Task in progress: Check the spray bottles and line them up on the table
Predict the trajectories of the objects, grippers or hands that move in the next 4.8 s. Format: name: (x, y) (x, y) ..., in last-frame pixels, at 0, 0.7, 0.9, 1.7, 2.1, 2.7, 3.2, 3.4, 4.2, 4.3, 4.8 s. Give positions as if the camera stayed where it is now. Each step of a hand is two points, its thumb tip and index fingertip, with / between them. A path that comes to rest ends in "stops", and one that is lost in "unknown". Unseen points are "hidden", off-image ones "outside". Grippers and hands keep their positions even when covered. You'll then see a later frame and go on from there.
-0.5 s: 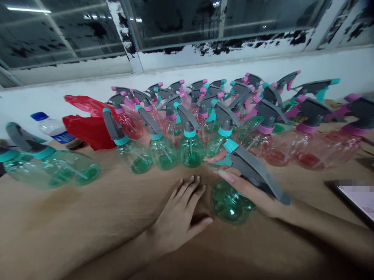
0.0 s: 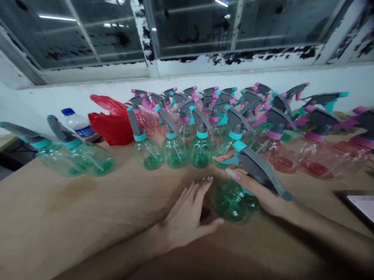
green spray bottle with grey and teal trigger: (207, 201) (146, 223) (119, 210) (117, 160) (119, 156) (118, 152) stops
green spray bottle with grey and teal trigger: (146, 148) (146, 148) (146, 148) (145, 154) (145, 158) (146, 166) (172, 197) (190, 200) (222, 186) stops
left hand: (220, 221)/(214, 181) (169, 237)/(155, 201) (139, 219)/(128, 191) (126, 166)/(109, 155) (126, 160)/(111, 148) (136, 189)/(119, 166) (179, 221)/(161, 185) (200, 229)/(177, 187) (225, 218)/(209, 174) (217, 216)/(207, 176) (204, 209)/(204, 183)

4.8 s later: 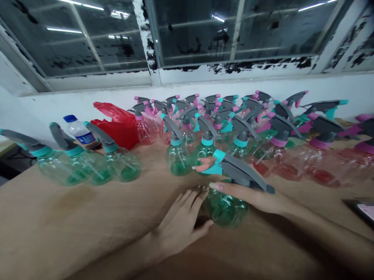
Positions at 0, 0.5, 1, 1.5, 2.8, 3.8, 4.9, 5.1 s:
right hand: (213, 187)/(199, 168) (214, 182)/(203, 167) (217, 181)/(204, 167) (225, 174)/(226, 186) (218, 183)/(210, 171) (219, 181)/(213, 174) (221, 179)/(215, 171) (220, 179)/(214, 171)

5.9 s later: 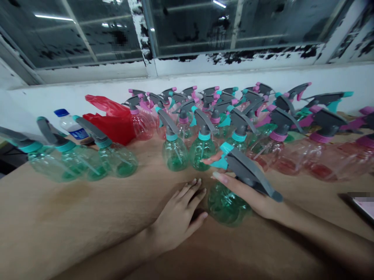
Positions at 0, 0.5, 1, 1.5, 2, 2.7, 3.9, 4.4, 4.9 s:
green spray bottle with grey and teal trigger: (233, 196) (233, 196) (232, 196) (236, 196) (233, 195) (234, 195) (226, 200) stops
right hand: (216, 177)/(210, 166) (215, 177)/(209, 165) (216, 177)/(210, 166) (220, 172)/(221, 177) (216, 178)/(207, 156) (216, 180)/(208, 161) (208, 181)/(200, 161) (208, 179)/(213, 179) (208, 181)/(203, 168)

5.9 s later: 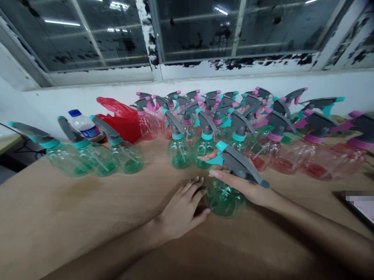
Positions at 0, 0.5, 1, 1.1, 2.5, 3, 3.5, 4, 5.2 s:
green spray bottle with grey and teal trigger: (228, 189) (228, 189) (229, 190) (228, 190) (191, 203) (153, 175) (153, 156) (151, 151) (151, 148)
green spray bottle with grey and teal trigger: (179, 148) (179, 148) (179, 148) (179, 148) (179, 148) (179, 148) (179, 148) (179, 148) (212, 199)
left hand: (209, 211)/(208, 190) (209, 211)/(207, 190) (209, 210)/(208, 190) (210, 211)/(208, 190) (209, 224)/(193, 184) (159, 181)/(152, 164) (160, 161)/(147, 148) (156, 156)/(142, 137) (225, 234)/(211, 182)
right hand: (212, 174)/(207, 163) (213, 175)/(207, 163) (213, 175)/(207, 162) (212, 174)/(207, 163) (163, 192)/(166, 165) (140, 181)/(152, 161) (175, 146)/(177, 141) (169, 132)/(183, 120) (210, 209)/(214, 164)

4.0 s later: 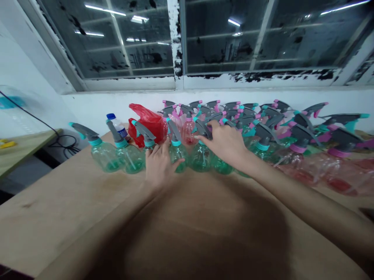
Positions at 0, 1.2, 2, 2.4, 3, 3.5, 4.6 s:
green spray bottle with grey and teal trigger: (201, 151) (236, 201) (265, 198) (268, 199) (270, 204) stops
left hand: (181, 157)/(171, 139) (253, 233)/(238, 184) (243, 224)/(234, 183) (238, 215)/(231, 187) (238, 215)/(231, 187) (237, 213)/(232, 186) (237, 214)/(233, 189)
right hand: (199, 136)/(209, 126) (245, 206)/(245, 167) (258, 175)/(252, 161) (258, 178)/(251, 167) (260, 177)/(260, 184) (260, 185)/(254, 170) (259, 186)/(253, 170)

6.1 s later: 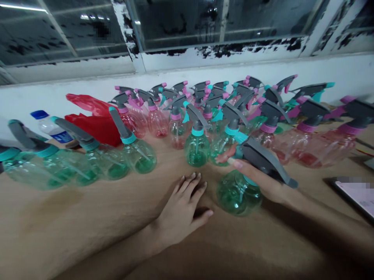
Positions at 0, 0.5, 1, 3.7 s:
right hand: (231, 164)/(226, 164) (228, 164)/(222, 153) (228, 165)/(224, 156) (230, 164)/(224, 157)

